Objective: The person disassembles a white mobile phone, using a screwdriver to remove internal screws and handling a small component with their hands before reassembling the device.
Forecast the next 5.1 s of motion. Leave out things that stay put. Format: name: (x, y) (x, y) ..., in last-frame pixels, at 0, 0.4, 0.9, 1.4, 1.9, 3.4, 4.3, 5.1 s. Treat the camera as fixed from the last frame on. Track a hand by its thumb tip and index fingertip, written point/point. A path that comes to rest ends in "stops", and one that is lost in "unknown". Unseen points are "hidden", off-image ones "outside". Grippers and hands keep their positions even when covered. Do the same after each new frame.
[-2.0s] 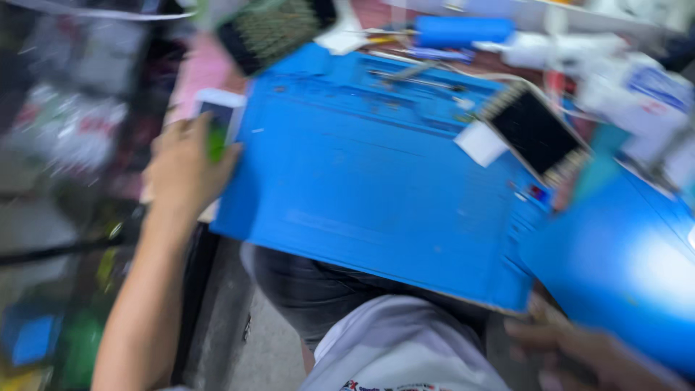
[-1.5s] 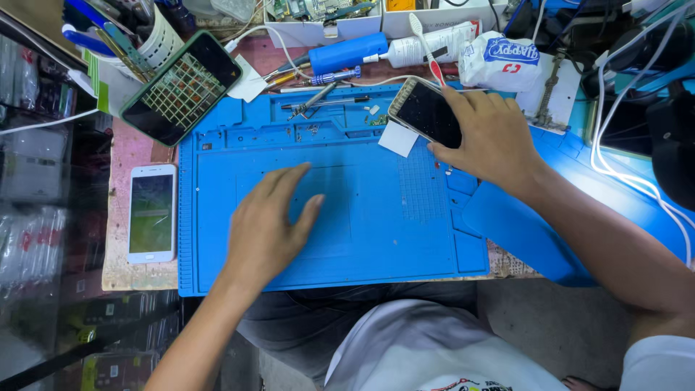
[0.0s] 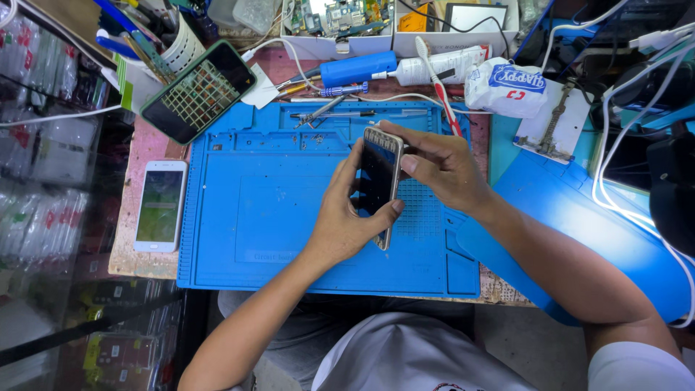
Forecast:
white Samsung phone with black screen: (378, 182) (375, 177) (365, 175) (364, 177) (308, 198) (305, 340) (257, 375) (318, 339)
black and silver phone battery: hidden hidden hidden hidden hidden (312, 351) (266, 387) (317, 341)
left hand: (399, 207)/(360, 136) (392, 211)/(352, 136) (381, 203)/(337, 141) (373, 189)/(335, 140) (341, 212)/(284, 157) (273, 322)/(311, 304) (224, 373)/(250, 339) (294, 318)/(339, 320)
right hand: (406, 161)/(387, 127) (406, 167)/(389, 132) (399, 162)/(384, 142) (390, 164)/(392, 151) (386, 139)/(388, 129) (354, 346)/(344, 326) outside/(260, 387) (335, 337)/(321, 324)

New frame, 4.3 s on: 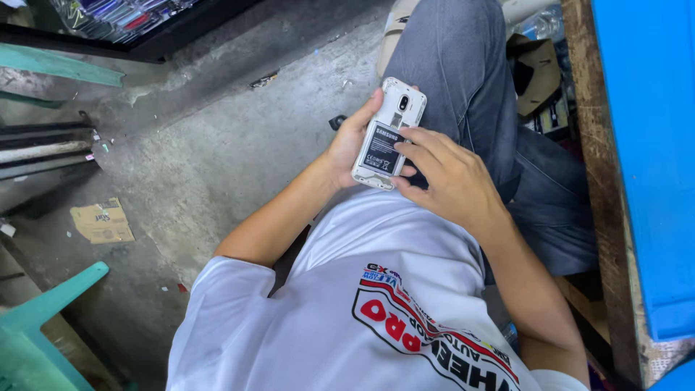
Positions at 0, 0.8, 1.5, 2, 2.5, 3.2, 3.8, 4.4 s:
white Samsung phone with black screen: (389, 134) (452, 177) (416, 176) (398, 197) (432, 218) outside stops
black and silver phone battery: (382, 150) (475, 185) (497, 303) hidden hidden hidden hidden hidden
left hand: (375, 95)/(419, 102) (457, 139)/(474, 188) (423, 134)/(456, 163) (405, 161)/(438, 182) (449, 203)/(466, 217) (566, 247)/(564, 271) (653, 168)/(658, 166) outside
right hand: (401, 185)/(404, 151) (488, 202)/(502, 181) (525, 308)/(520, 295) unknown

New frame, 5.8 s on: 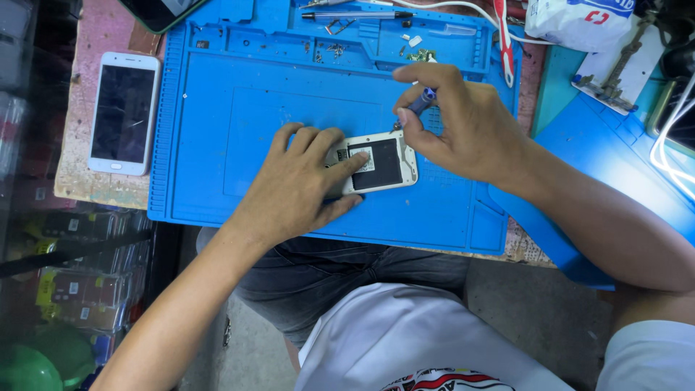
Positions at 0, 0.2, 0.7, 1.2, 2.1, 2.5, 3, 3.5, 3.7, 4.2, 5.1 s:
white Samsung phone with black screen: (365, 164) (361, 168) (362, 169) (360, 169) (362, 169) (357, 164) (350, 162) (343, 161) (346, 163) (344, 164) (343, 171)
small blue precision screwdriver: (418, 105) (431, 106) (430, 111) (411, 129) (429, 129) (418, 130) (404, 132) (397, 125) (397, 126) (441, 83) (423, 103)
left hand: (356, 203)/(362, 158) (352, 201)/(358, 161) (350, 202)/(357, 161) (351, 203)/(357, 163) (386, 203)/(378, 134) (382, 200)/(373, 134) (389, 173)/(376, 127) (388, 141)/(381, 129) (390, 140)/(383, 129) (381, 139)/(377, 134) (388, 139)/(381, 134)
right hand: (405, 116)/(411, 73) (412, 114)/(422, 75) (410, 125)/(416, 92) (404, 122)/(395, 94) (410, 121)/(395, 84) (393, 122)/(386, 90) (392, 124)/(388, 90) (395, 127)/(381, 84) (395, 130)/(386, 89) (446, 94)/(458, 71) (424, 91)/(439, 71)

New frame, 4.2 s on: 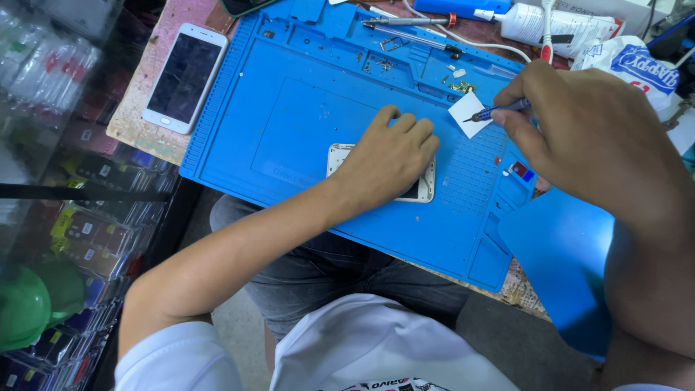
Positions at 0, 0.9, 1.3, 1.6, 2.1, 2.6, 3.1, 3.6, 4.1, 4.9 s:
small blue precision screwdriver: (500, 110) (474, 126) (482, 120) (464, 133) (457, 137) (459, 139) (459, 138) (451, 137) (440, 144) (471, 120)
left hand: (425, 155)/(422, 150) (429, 158)/(424, 152) (438, 165)/(423, 148) (421, 205)/(417, 156) (417, 225)/(417, 160) (415, 220)/(419, 159) (413, 219)/(421, 160) (423, 167)/(420, 152) (426, 156)/(420, 144) (425, 147)/(418, 139)
right hand: (497, 123)/(512, 105) (476, 119)/(493, 104) (473, 120)/(497, 101) (449, 136)/(471, 119) (444, 144)/(461, 126) (446, 148)/(463, 126) (446, 147)/(462, 127) (445, 143)/(442, 107) (451, 146)/(453, 124) (465, 104)/(484, 91)

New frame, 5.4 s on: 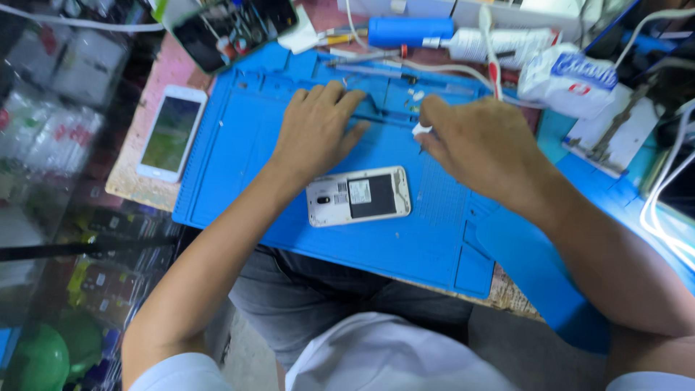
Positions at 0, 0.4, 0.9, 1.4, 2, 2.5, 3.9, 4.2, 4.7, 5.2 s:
white Samsung phone with black screen: (358, 197) (360, 198) (363, 201) (362, 202) (362, 201) (360, 209) (364, 196) (370, 192) (360, 207) (355, 223)
small blue precision screwdriver: (425, 147) (416, 163) (414, 165) (414, 171) (413, 171) (406, 177) hidden (420, 154) hidden hidden
left hand: (365, 135)/(363, 107) (371, 225)/(373, 165) (374, 224)/(371, 170) (373, 226)/(369, 171) (373, 228)/(370, 172) (412, 188)/(405, 173) (385, 213)/(377, 151) (383, 201)/(381, 162) (384, 189)/(392, 175) (389, 193)/(386, 179)
right hand: (415, 141)/(430, 125) (405, 167)/(419, 152) (405, 174)/(415, 158) (410, 184)/(420, 165) (399, 176)/(412, 162) (408, 168)/(396, 148) (385, 168)/(376, 133) (409, 154)/(404, 116) (398, 174)/(400, 152) (390, 181)/(387, 165)

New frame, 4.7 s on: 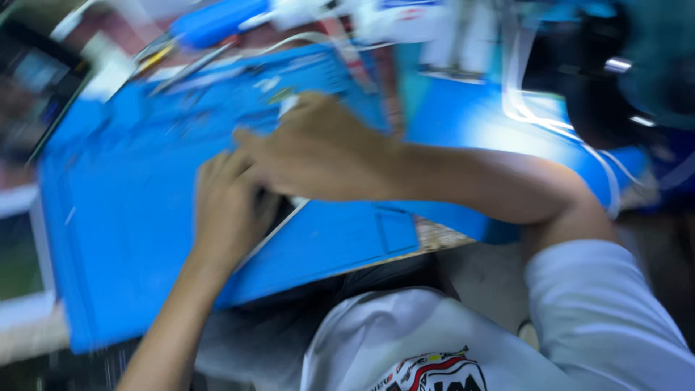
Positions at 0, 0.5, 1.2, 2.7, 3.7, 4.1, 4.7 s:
white Samsung phone with black screen: (266, 215) (279, 230) (252, 210) (243, 214) (238, 208) stops
small blue precision screwdriver: hidden hidden (271, 165) (285, 123) (272, 140) (277, 133) (272, 137)
left hand: (276, 189)/(273, 172) (285, 188)/(273, 178) (278, 180)/(274, 170) (274, 175)/(268, 172) (281, 174)/(266, 174) stops
right hand: (269, 174)/(257, 153) (261, 186)/(248, 173) (275, 175)/(255, 153) (275, 114)/(271, 91) (264, 132)/(267, 121) (268, 125)/(274, 115) (261, 128)/(267, 125)

